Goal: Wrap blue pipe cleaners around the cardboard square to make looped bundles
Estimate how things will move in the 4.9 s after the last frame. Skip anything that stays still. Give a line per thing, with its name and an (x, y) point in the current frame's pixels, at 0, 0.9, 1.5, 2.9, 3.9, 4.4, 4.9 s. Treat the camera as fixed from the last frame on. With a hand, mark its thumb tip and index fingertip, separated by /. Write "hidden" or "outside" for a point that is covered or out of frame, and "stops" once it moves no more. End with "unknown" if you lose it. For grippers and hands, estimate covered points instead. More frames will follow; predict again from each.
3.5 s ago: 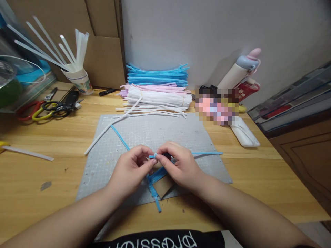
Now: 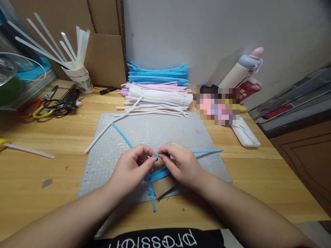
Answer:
blue pipe cleaner: (193, 153) (193, 153) (193, 152) (188, 149) (186, 182) (199, 155) (198, 190)
left hand: (157, 157)/(155, 157) (158, 158)/(155, 163) (158, 160)/(157, 163) (152, 162)/(151, 168) (152, 164)/(150, 173) stops
right hand: (161, 156)/(157, 157) (162, 160)/(157, 161) (163, 159)/(157, 160) (160, 163)/(155, 162) (158, 163)/(161, 166) (162, 166)/(161, 168) (158, 163)/(160, 165)

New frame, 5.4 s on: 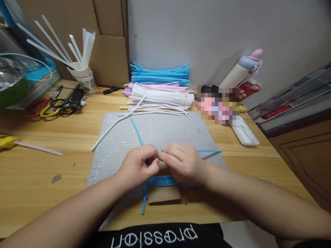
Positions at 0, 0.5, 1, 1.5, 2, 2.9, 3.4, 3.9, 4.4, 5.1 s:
cardboard square wrapped with blue pipe cleaners: (164, 183) (163, 182) (164, 183) (164, 183) (161, 181) (158, 178) (158, 178) (164, 179) (150, 172) (152, 184)
blue pipe cleaner: (199, 151) (187, 147) (181, 147) (180, 146) (179, 144) (189, 140) (177, 133) (158, 122) (156, 128) (152, 138)
small bunch of blue pipe cleaners: hidden hidden hidden (161, 70) (164, 118) (174, 117) stops
blue pipe cleaner: hidden hidden hidden hidden hidden (230, 87) (224, 97) (218, 108) (210, 121) (223, 131)
left hand: (155, 160)/(152, 166) (156, 156)/(154, 163) (157, 159)/(156, 165) (157, 159)/(156, 164) (154, 156)/(154, 160) (182, 147)/(181, 128) (207, 133)/(210, 132) outside/(214, 30) (202, 119)/(200, 128) (216, 132)/(216, 130)
right hand: (165, 161)/(161, 162) (170, 111)/(171, 113) (163, 81)/(161, 75) (163, 71)/(161, 72) (167, 119)/(165, 119) (235, 99)/(226, 96) unknown

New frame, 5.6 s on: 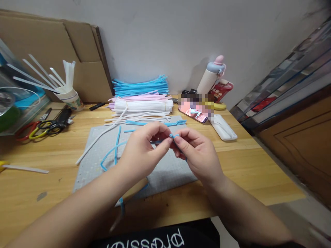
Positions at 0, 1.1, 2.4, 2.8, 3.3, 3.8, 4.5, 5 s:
blue pipe cleaner: (175, 137) (174, 138) (179, 146) (176, 139) (176, 144) (177, 149) (211, 175) (206, 150)
left hand: (169, 140)/(170, 140) (167, 140)/(171, 139) (168, 143)/(172, 151) (168, 146)/(171, 151) (168, 146)/(182, 144) unknown
right hand: (175, 137)/(173, 141) (173, 139)/(173, 140) (175, 138)/(175, 144) (171, 143)/(173, 140) (172, 145)/(173, 145) (172, 149)/(176, 150) (177, 149)/(184, 152) (183, 151)/(185, 160)

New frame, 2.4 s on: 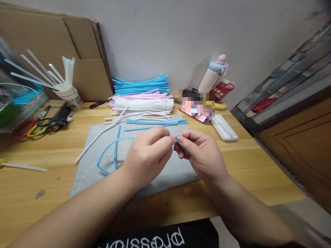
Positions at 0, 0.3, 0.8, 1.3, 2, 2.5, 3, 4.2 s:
blue pipe cleaner: (119, 140) (116, 143) (119, 140) (117, 141) (116, 142) (122, 147) stops
blue pipe cleaner: (181, 145) (177, 139) (178, 144) (178, 149) (213, 176) (208, 150) (219, 181) (179, 157)
left hand: (169, 142)/(173, 150) (169, 145)/(172, 150) (169, 145)/(184, 144) unknown
right hand: (177, 137)/(176, 144) (173, 142)/(175, 140) (173, 144)/(175, 145) (173, 149)/(177, 150) (179, 149)/(186, 152) (184, 151)/(187, 160) (184, 160)/(189, 163) (183, 160)/(189, 166)

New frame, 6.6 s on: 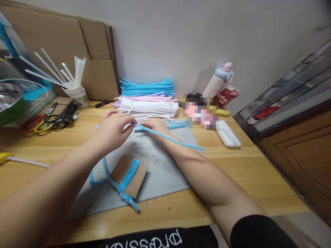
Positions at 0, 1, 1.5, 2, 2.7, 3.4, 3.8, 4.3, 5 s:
cardboard square wrapped with blue pipe cleaners: (129, 176) (130, 176) (142, 187) (141, 187) (140, 186) stops
blue pipe cleaner: (92, 174) (101, 181) (109, 145) (110, 144) stops
blue pipe cleaner: (168, 138) (175, 128) (135, 125) (146, 126) (145, 127) (158, 144) (159, 143) (138, 125) (142, 123)
blue pipe cleaner: hidden (191, 121) (184, 129) (185, 139) (182, 140) (181, 144) (181, 143) (180, 142) hidden
left hand: (134, 125)/(137, 126) (145, 123)/(151, 115) (176, 135)/(186, 135) (176, 141)/(175, 142) (174, 142)/(174, 141) (173, 144)/(174, 144) (173, 143)/(173, 147) (171, 144)/(171, 152) (171, 146)/(184, 145)

